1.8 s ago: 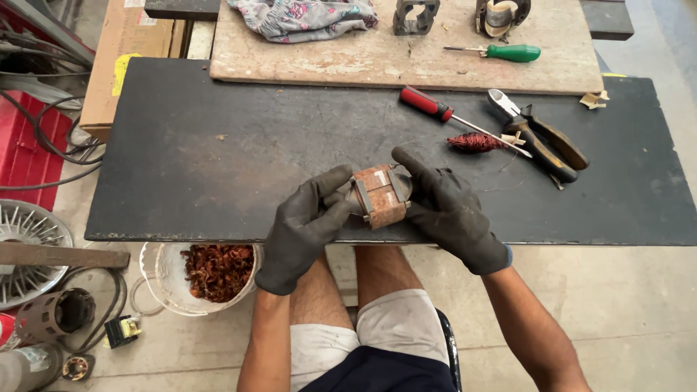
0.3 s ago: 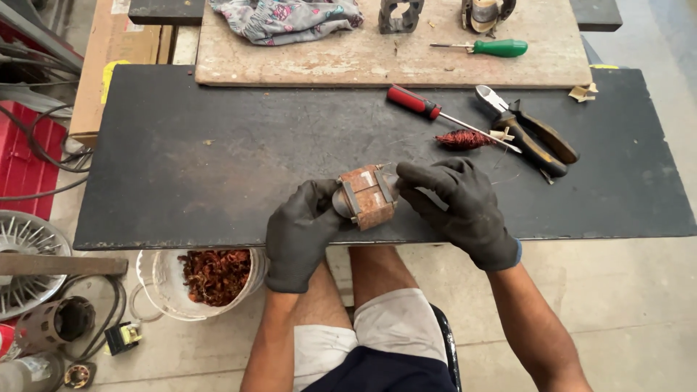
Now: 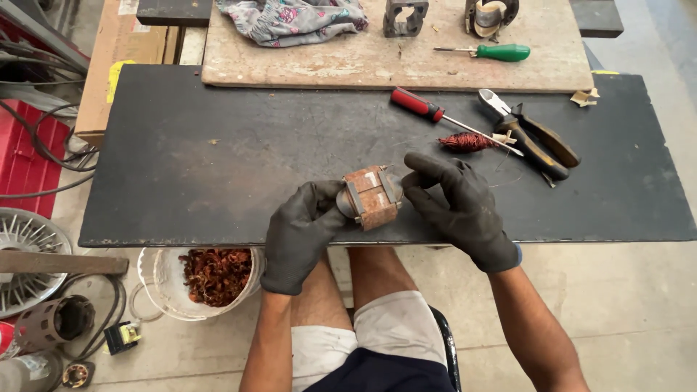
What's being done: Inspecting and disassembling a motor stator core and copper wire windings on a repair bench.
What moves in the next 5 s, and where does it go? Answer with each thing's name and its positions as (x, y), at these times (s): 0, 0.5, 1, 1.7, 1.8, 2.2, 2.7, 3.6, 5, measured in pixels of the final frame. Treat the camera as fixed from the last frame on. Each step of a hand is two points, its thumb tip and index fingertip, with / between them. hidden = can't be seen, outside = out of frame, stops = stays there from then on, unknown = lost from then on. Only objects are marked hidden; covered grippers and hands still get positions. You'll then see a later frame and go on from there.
left hand: (355, 204)/(347, 191) (325, 193)/(331, 179) (343, 224)/(335, 180) (346, 210)/(337, 170) (344, 209)/(336, 170) (329, 197)/(329, 173) (326, 198)/(329, 171) (344, 204)/(342, 172) (352, 213)/(341, 169)
right hand: (403, 191)/(407, 156) (405, 214)/(388, 168) (390, 219)/(383, 156) (402, 209)/(396, 161) (407, 209)/(400, 153) (423, 206)/(415, 157) (399, 215)/(391, 150) (412, 208)/(411, 134) (405, 205)/(400, 146)

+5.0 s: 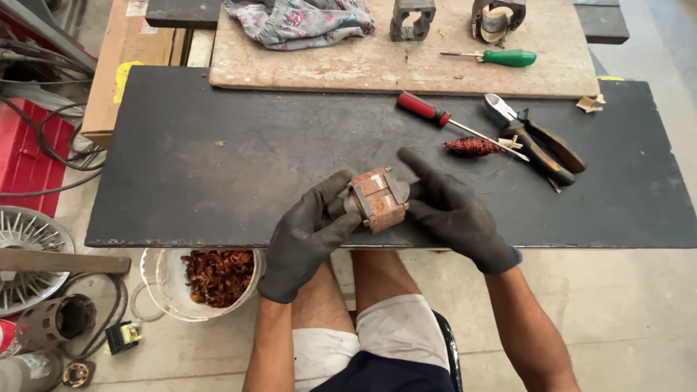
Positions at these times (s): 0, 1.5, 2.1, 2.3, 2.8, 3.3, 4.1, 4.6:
left hand: (357, 216)/(346, 172) (345, 211)/(341, 173) (346, 208)/(340, 169) (348, 210)/(337, 171) (352, 203)/(344, 174) (360, 198)/(344, 176) (367, 196)/(350, 167) (338, 195)/(345, 166)
right hand: (409, 209)/(405, 151) (431, 207)/(424, 172) (408, 215)/(403, 154) (408, 216)/(403, 154) (409, 205)/(408, 150) (440, 169)/(449, 132) (404, 196)/(403, 163) (406, 211)/(412, 150)

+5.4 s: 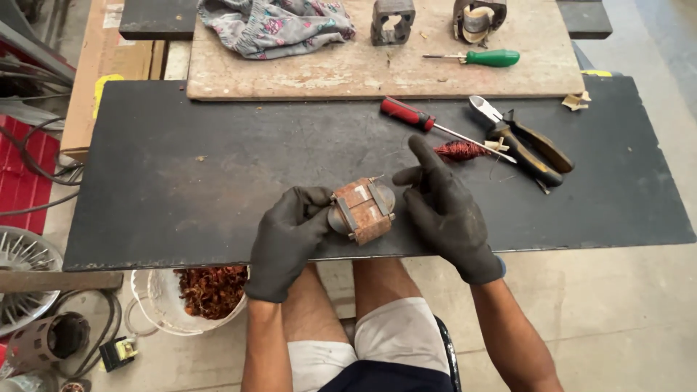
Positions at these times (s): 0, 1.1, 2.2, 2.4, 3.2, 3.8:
left hand: (336, 209)/(328, 199) (338, 227)/(327, 182) (338, 208)/(333, 199) (343, 215)/(340, 201) (331, 201)/(328, 205) (308, 204)/(320, 195)
right hand: (408, 196)/(414, 140) (387, 217)/(378, 158) (406, 199)/(421, 144) (392, 218)/(401, 167) (399, 215)/(415, 172) (393, 224)/(395, 172)

